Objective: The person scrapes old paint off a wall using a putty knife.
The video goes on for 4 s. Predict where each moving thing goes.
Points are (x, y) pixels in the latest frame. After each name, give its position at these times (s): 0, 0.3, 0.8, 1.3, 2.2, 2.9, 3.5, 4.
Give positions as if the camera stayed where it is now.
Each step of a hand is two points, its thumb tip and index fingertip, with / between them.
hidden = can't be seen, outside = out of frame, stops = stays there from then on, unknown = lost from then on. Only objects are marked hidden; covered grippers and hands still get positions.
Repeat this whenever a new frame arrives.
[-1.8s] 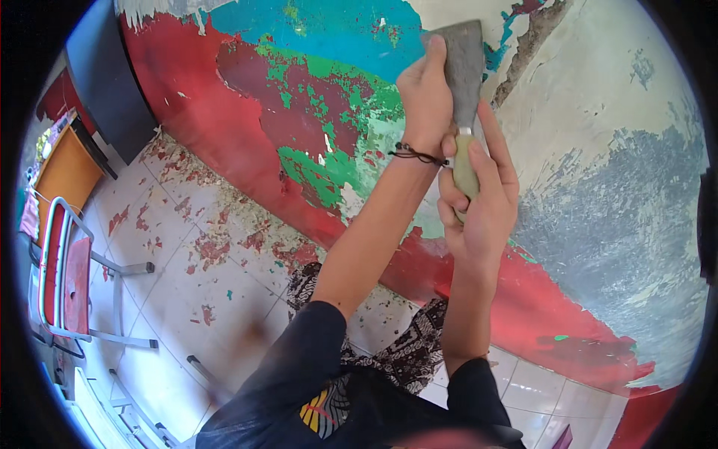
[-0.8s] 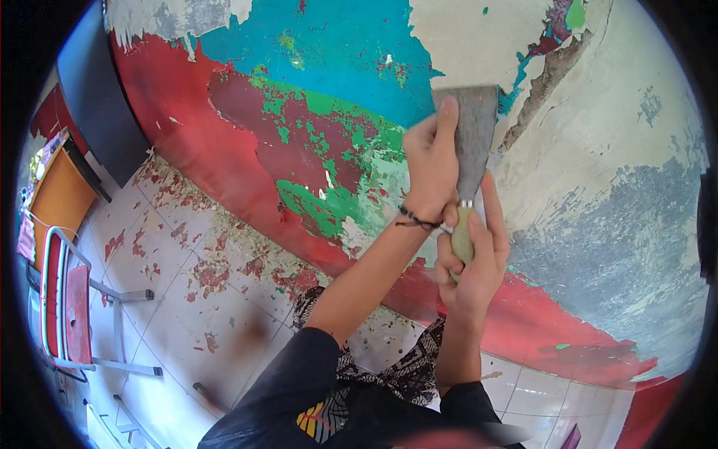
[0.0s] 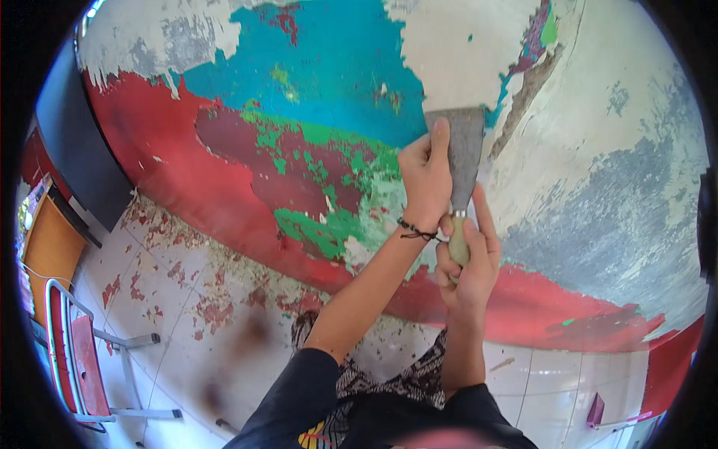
putty knife with pale green handle: (462, 186) (455, 187) (456, 177) (456, 172) (458, 158) (451, 151) (395, 340) (458, 241)
left hand: (440, 124)/(444, 162) (432, 118)/(444, 153) (434, 114)/(455, 141) (431, 108)/(450, 141) (423, 87)/(440, 125) (410, 83)/(429, 122) (392, 328)/(395, 333) (447, 212)/(456, 219)
right hand: (469, 225)/(473, 188) (461, 222)/(466, 183) (465, 218)/(471, 177) (468, 213)/(471, 172) (470, 195)/(470, 155) (466, 183)/(467, 144) (405, 350)/(398, 352) (450, 275)/(452, 246)

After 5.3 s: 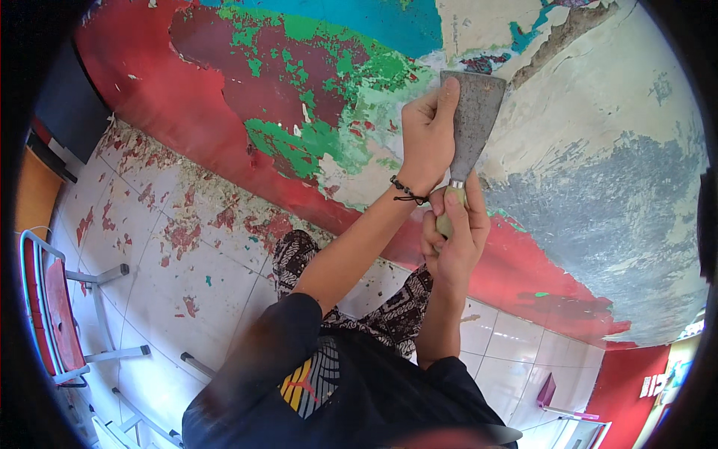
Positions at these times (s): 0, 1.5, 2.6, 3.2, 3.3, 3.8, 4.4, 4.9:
putty knife with pale green handle: (463, 155) (456, 158) (455, 163) (460, 160) (463, 153) (463, 149) (464, 138) (468, 139)
left hand: (452, 81)/(463, 117) (444, 98)/(450, 140) (444, 93)/(438, 140) (452, 84)/(447, 131) (454, 84)/(450, 132) (453, 75)/(452, 125) (450, 63)/(450, 115) (451, 66)/(446, 115)
right hand: (455, 194)/(463, 160) (449, 198)/(455, 166) (448, 195)/(449, 164) (455, 185)/(454, 158) (460, 185)/(457, 158) (458, 178)/(457, 148) (459, 175)/(457, 145) (463, 172)/(458, 140)

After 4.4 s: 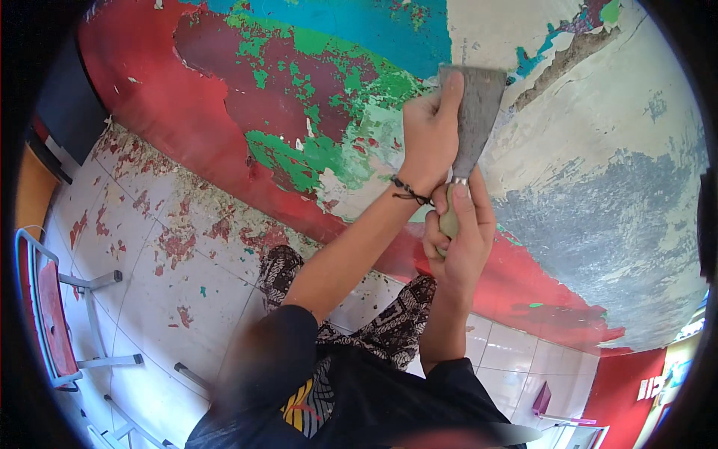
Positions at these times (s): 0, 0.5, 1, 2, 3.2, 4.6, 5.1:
putty knife with pale green handle: (466, 155) (468, 156) (464, 160) (455, 158) (460, 166) (460, 146) (473, 174)
left hand: (454, 80)/(451, 131) (453, 83)/(446, 132) (455, 101)/(460, 136) (450, 99)/(438, 140) (445, 103)/(456, 143) (446, 80)/(455, 124) (455, 102)/(480, 138)
right hand: (460, 192)/(457, 161) (464, 189)/(459, 157) (466, 184)/(465, 151) (450, 190)/(450, 164) (459, 197)/(458, 168) (458, 190)/(457, 156) (476, 210)/(473, 177)

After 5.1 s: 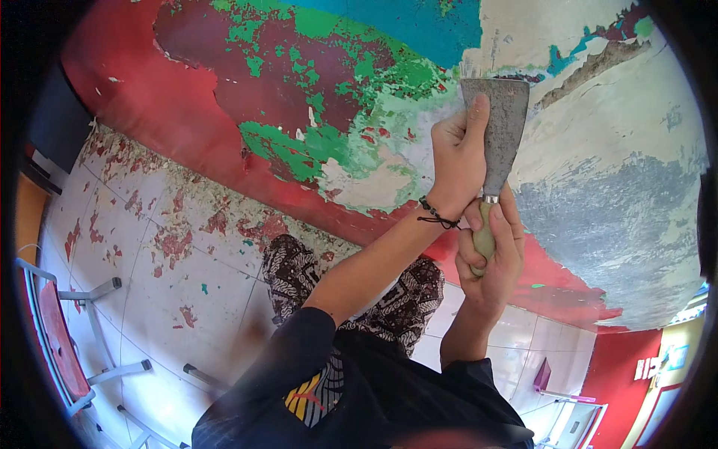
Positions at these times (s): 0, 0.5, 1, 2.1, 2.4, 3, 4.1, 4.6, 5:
putty knife with pale green handle: (495, 172) (490, 160) (496, 169) (497, 166) (505, 169) (490, 157) (489, 163) (483, 161) (476, 169)
left hand: (478, 96)/(500, 134) (472, 87)/(491, 123) (475, 95)/(499, 123) (465, 96)/(493, 130) (471, 102)/(494, 141) (462, 87)/(485, 105) (460, 86)/(487, 119) (458, 83)/(473, 126) (459, 93)/(478, 129)
right hand: (498, 210)/(493, 174) (493, 195)/(485, 162) (500, 205)/(493, 171) (501, 204)/(494, 168) (512, 209)/(503, 174) (498, 189)/(484, 158) (494, 195)/(480, 165) (484, 193)/(475, 167) (483, 203)/(474, 176)

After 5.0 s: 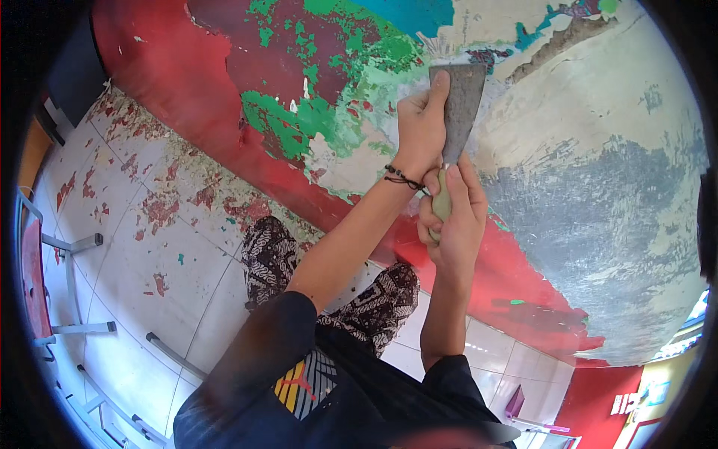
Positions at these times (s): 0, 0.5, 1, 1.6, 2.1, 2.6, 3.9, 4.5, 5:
putty knife with pale green handle: (453, 143) (449, 128) (445, 124) (440, 126) (430, 121) (437, 116) (457, 114) (458, 81) (465, 77)
left hand: (443, 75)/(460, 111) (439, 67)/(448, 103) (437, 59)/(451, 92) (435, 62)/(438, 102) (435, 60)/(420, 102) (443, 51)/(422, 93) (455, 43)/(450, 84) (456, 21)/(443, 64) (456, 14)/(450, 55)
right hand: (457, 171)/(451, 148) (449, 155)/(440, 133) (445, 151)/(439, 129) (438, 150)/(434, 126) (430, 148)/(420, 129) (437, 140)/(426, 123) (463, 134)/(454, 117) (463, 110)/(450, 89) (473, 101)/(455, 84)

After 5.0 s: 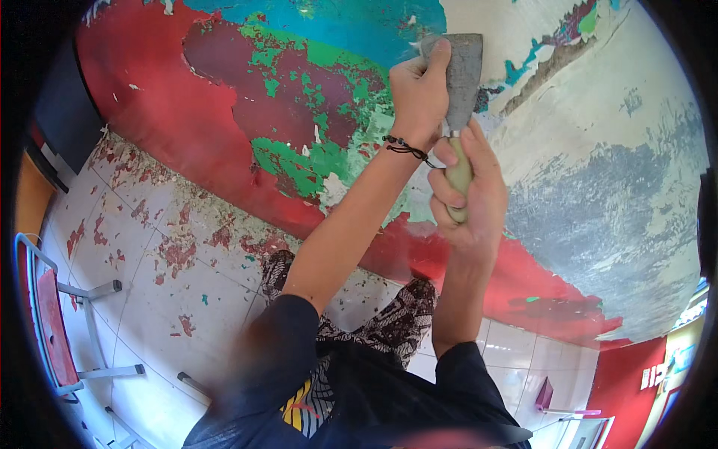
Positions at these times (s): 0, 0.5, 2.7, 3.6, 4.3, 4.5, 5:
putty knife with pale green handle: (458, 114) (440, 114) (391, 274) (428, 297) (483, 315) (491, 311) (504, 319)
left hand: (442, 52)/(441, 92) (430, 47)/(422, 89) (257, 252)/(250, 240) (531, 246)/(559, 236) (469, 217)/(482, 187) (486, 212)/(503, 181) (633, 172)/(662, 161)
right hand: (468, 140)/(450, 124) (444, 132)/(432, 118) (387, 291)/(385, 288) (421, 310)/(421, 301) (472, 327)/(479, 320) (478, 323)/(484, 318) (492, 329)/(497, 322)

